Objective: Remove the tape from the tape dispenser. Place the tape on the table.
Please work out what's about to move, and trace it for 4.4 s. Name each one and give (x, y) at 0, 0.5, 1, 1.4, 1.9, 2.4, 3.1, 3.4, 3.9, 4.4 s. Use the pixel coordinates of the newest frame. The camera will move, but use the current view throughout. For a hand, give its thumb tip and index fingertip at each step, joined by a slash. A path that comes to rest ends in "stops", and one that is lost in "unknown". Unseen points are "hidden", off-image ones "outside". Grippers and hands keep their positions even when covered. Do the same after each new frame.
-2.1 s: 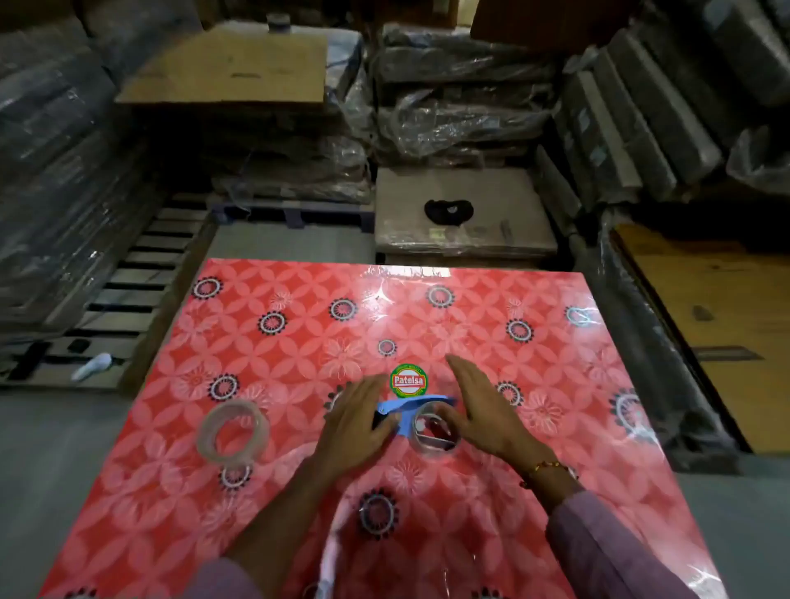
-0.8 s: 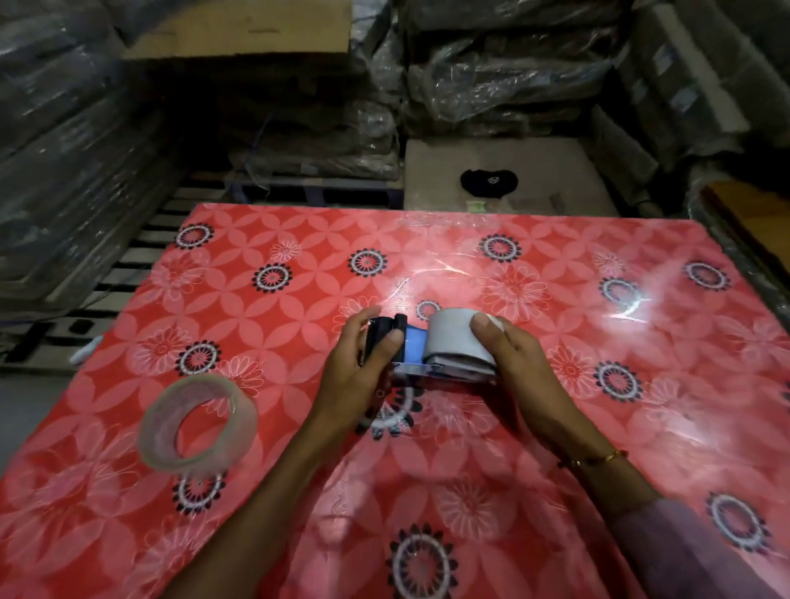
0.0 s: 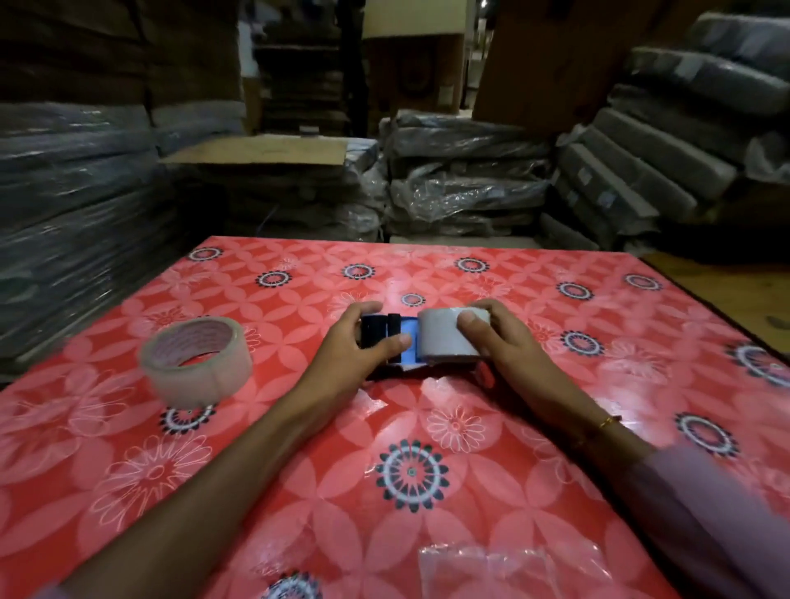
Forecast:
blue tape dispenser: (411, 340) (412, 369) (408, 362) (407, 357) (393, 332) (387, 344) stops
nearly empty whitish tape roll: (452, 335) (462, 373) (455, 380) (492, 340) (504, 364) (465, 385) (467, 370) (474, 392) (463, 391) (456, 380)
left hand: (407, 337)/(389, 307) (407, 393)/(388, 357) (398, 377)/(387, 348) (389, 367)/(379, 344) (388, 332)/(361, 298) (464, 432)/(439, 327) (451, 424)/(440, 341) (461, 419)/(428, 321) (454, 430)/(432, 324) (455, 427)/(436, 340)
right hand: (459, 315)/(456, 323) (450, 403)/(479, 316) (440, 410)/(456, 338) (489, 343)/(492, 319) (551, 324)/(474, 348) (457, 431)/(473, 341) (495, 386)/(467, 340) (472, 412)/(480, 329) (455, 438)/(492, 318) (460, 437)/(473, 346)

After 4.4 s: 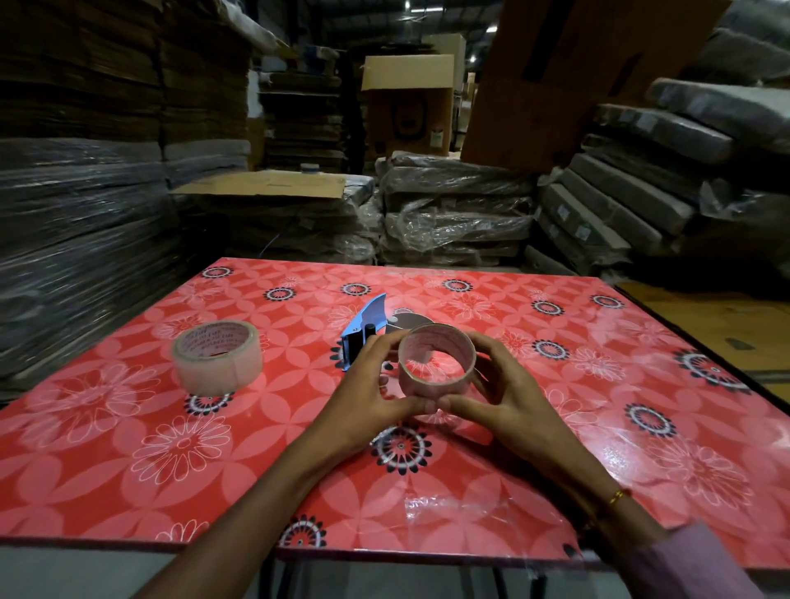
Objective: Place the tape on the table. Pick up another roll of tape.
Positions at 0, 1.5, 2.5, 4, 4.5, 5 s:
nearly empty whitish tape roll: (437, 362) (479, 371) hidden (575, 384) stops
full clear tape roll: (217, 357) (217, 357) (217, 357) (269, 360) (370, 370) (384, 376)
left hand: (438, 405)/(422, 335) (421, 394)/(419, 357) (423, 390)/(424, 372) (274, 352)/(262, 345) (372, 391)/(346, 327) (394, 436)/(378, 330)
right hand: (441, 414)/(453, 341) (476, 383)/(489, 345) (528, 363)/(535, 345) (377, 400)/(377, 370) (384, 393)/(394, 322) (405, 408)/(393, 325)

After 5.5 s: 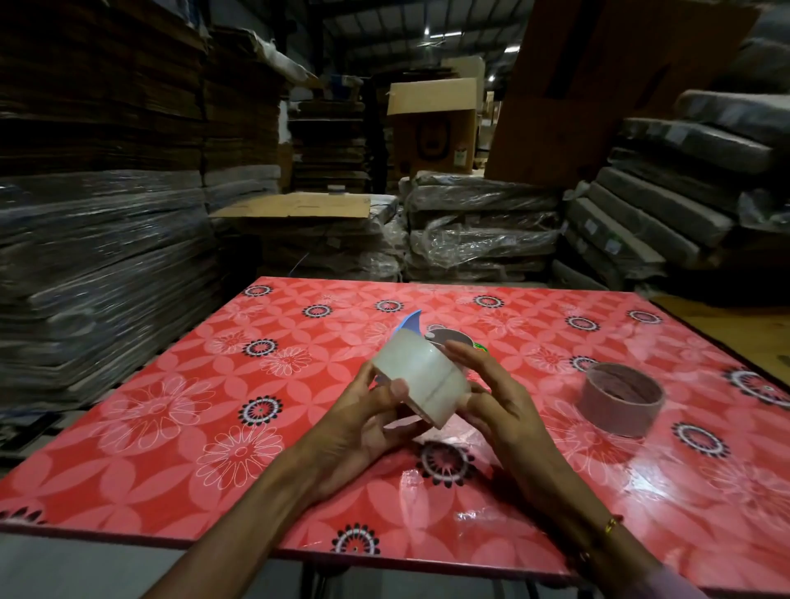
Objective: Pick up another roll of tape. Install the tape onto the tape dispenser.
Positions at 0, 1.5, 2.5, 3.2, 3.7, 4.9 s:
full clear tape roll: (421, 378) (415, 410) (438, 381) (416, 389) (423, 389) (423, 374)
left hand: (419, 396)/(417, 356) (383, 376)/(409, 375) (425, 418)/(412, 372) (433, 424)/(386, 329) (456, 417)/(408, 319) (460, 407)/(408, 326)
right hand: (456, 400)/(441, 349) (426, 394)/(420, 360) (431, 397)/(466, 364) (413, 427)/(432, 351) (420, 441)/(431, 355) (436, 406)/(440, 340)

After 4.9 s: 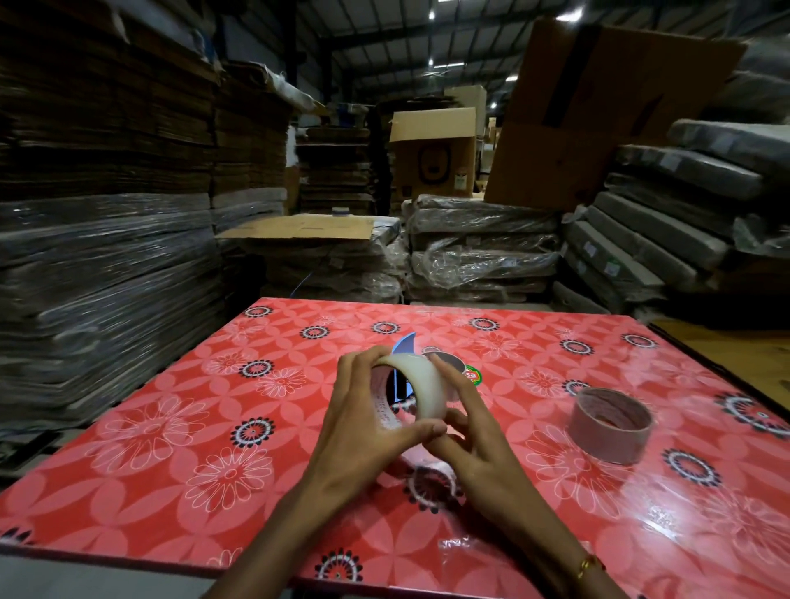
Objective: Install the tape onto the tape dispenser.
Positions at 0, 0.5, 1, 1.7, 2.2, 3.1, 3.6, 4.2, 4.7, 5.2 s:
full clear tape roll: (409, 398) (437, 407) (427, 428) (426, 429) (431, 427) (429, 426) (433, 420) stops
left hand: (445, 431)/(397, 351) (447, 436)/(428, 389) (416, 429)/(430, 409) (423, 425)/(422, 412) (430, 413)/(431, 406) (424, 431)/(432, 388) (426, 424)/(434, 372) (434, 421)/(439, 371) (428, 434)/(435, 364) (428, 433)/(435, 360)
right hand: (423, 430)/(427, 364) (434, 407)/(428, 387) (426, 431)/(429, 429) (426, 426)/(431, 428) (434, 418)/(433, 422) (426, 435)/(426, 419) (426, 429)/(428, 421) (430, 420)/(430, 418) (440, 420)/(434, 420) (447, 414)/(438, 420)

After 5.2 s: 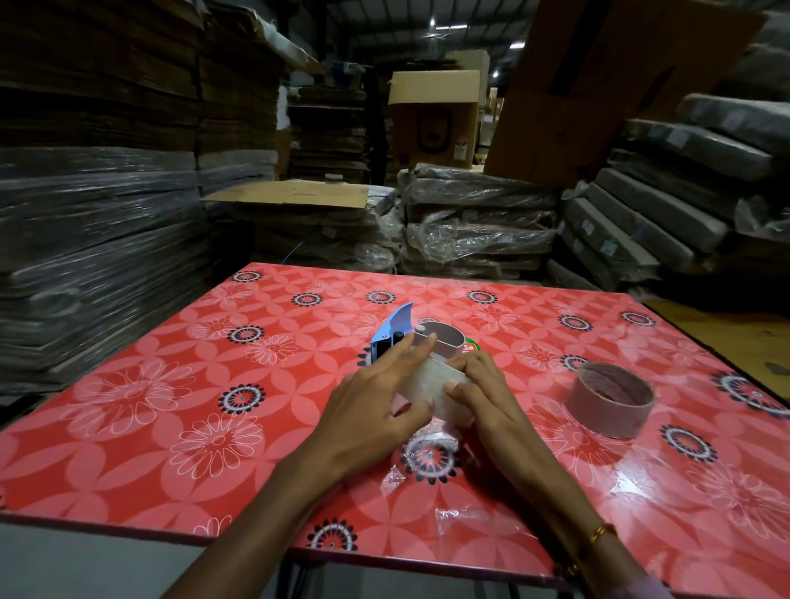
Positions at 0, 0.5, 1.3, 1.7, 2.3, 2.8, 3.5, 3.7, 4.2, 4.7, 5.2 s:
blue tape dispenser: (412, 333) (412, 333) (412, 333) (412, 333) (412, 333) (412, 333) (412, 333) (412, 333) (412, 333) (421, 345) (418, 385)
full clear tape roll: (437, 389) (445, 374) (442, 375) (449, 376) (453, 381) (439, 378) (446, 388) (447, 395) (487, 389) (510, 382) (505, 365)
left hand: (428, 404)/(437, 329) (448, 387)/(433, 344) (442, 373)/(431, 362) (436, 350)/(430, 358) (445, 346)/(442, 355) (414, 329)/(417, 345) (402, 339)/(405, 349) (401, 349)/(403, 356) (410, 299)/(406, 311) (411, 356)/(393, 360) (427, 404)/(406, 388)
right hand: (448, 385)/(438, 391) (458, 375)/(439, 363) (453, 366)/(436, 359) (455, 369)/(439, 364) (456, 366)/(439, 359) (455, 376)/(439, 364) (466, 377)/(442, 346) (469, 383)/(440, 369) (503, 370)/(513, 399) (518, 372)/(533, 397) (506, 375)/(511, 375)

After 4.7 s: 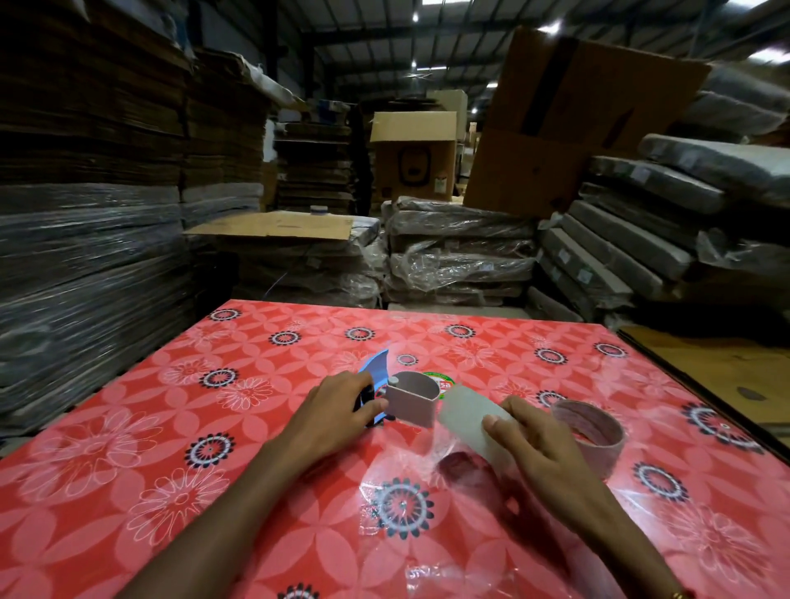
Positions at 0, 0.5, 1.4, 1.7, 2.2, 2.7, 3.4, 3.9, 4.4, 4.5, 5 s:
blue tape dispenser: (389, 394) (380, 442) (361, 453) (360, 451) (356, 450) (347, 451) (347, 453) (349, 442) (338, 444) stops
full clear tape roll: (479, 429) (473, 412) (419, 425) (423, 430) (429, 447) (423, 450) (417, 455) stops
left hand: (385, 400)/(367, 404) (398, 452)/(378, 434) (404, 454)/(357, 376) (401, 456)/(375, 390) (392, 454)/(378, 412) (381, 452)/(375, 415) (354, 440)/(353, 396) (357, 434)/(367, 391) (359, 433)/(372, 394) stops
right hand: (486, 418)/(502, 443) (474, 423)/(479, 422) (407, 442)/(422, 438) (407, 462)/(424, 443) (393, 414)/(378, 401) (385, 416)/(373, 416) (375, 421)/(364, 421) (384, 413)/(365, 411) stops

